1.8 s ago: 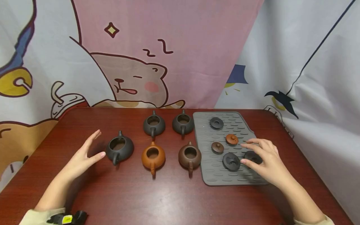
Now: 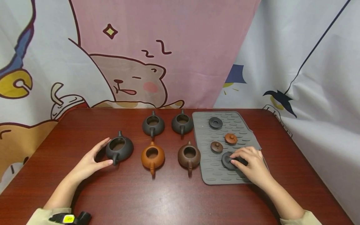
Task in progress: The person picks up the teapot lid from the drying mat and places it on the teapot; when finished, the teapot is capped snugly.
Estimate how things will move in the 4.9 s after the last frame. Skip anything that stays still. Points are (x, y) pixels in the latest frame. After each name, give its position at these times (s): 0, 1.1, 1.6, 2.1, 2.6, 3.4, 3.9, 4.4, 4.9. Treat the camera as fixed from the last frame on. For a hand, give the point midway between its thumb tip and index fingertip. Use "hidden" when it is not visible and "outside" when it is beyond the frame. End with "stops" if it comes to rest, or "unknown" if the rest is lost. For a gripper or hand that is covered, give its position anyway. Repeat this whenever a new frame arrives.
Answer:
dark gray teapot lid: (230, 161) (215, 150) (200, 147) (179, 145) (158, 142) (129, 139) (120, 137) (116, 139) (116, 143)
right hand: (235, 161) (220, 151) (205, 148) (184, 144) (161, 141) (132, 138) (123, 135) (119, 137) (119, 139)

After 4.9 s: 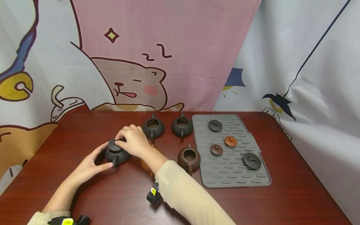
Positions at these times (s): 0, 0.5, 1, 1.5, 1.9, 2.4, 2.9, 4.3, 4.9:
left hand: (115, 153) (114, 153) (115, 153) (115, 153) (115, 153) (115, 153) (115, 153) (114, 152) (122, 150)
right hand: (119, 141) (117, 143) (118, 144) (121, 140) (130, 138) (148, 139) (172, 141) (233, 138) (238, 138)

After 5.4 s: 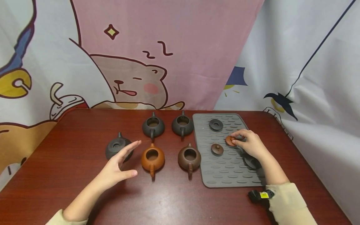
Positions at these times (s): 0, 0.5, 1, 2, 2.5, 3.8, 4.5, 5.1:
orange teapot lid: (231, 141) (231, 141) (231, 141) (223, 137) (205, 140) (159, 149) (151, 154) (151, 155)
left hand: (141, 157) (151, 160) stops
right hand: (236, 139) (236, 140) (236, 140) (228, 138) (210, 141) (163, 148) (154, 153) (153, 154)

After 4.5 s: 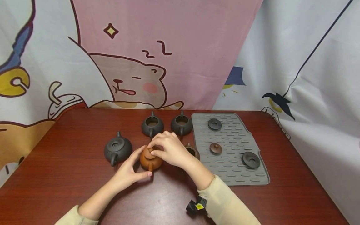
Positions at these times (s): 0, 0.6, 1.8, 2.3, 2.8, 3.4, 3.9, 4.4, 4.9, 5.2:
right hand: (153, 152) (153, 153) (180, 145) (202, 144) (219, 142) (221, 144) (220, 146) (220, 147) (221, 145) (221, 144)

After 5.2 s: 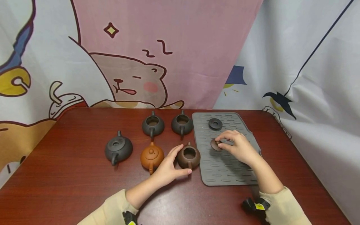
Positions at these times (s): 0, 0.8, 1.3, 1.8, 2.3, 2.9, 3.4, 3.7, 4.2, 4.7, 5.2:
brown teapot lid: (217, 144) (203, 146) (194, 149) (190, 152) stops
right hand: (222, 144) (207, 145) (198, 148) (194, 151) (193, 152) (194, 150) (209, 147) (225, 148) (246, 152) (255, 156) (257, 158)

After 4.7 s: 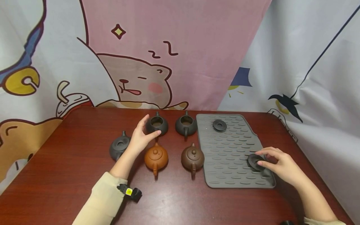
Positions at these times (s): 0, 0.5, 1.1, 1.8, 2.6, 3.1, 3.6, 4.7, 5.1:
dark gray teapot lid: (256, 162) (257, 162) (257, 162) (243, 154) (211, 137) (191, 129) (171, 120) (157, 118) (156, 120)
right hand: (260, 158) (262, 161) (261, 161) (248, 154) (217, 136) (196, 128) (177, 118) (161, 116) (160, 117)

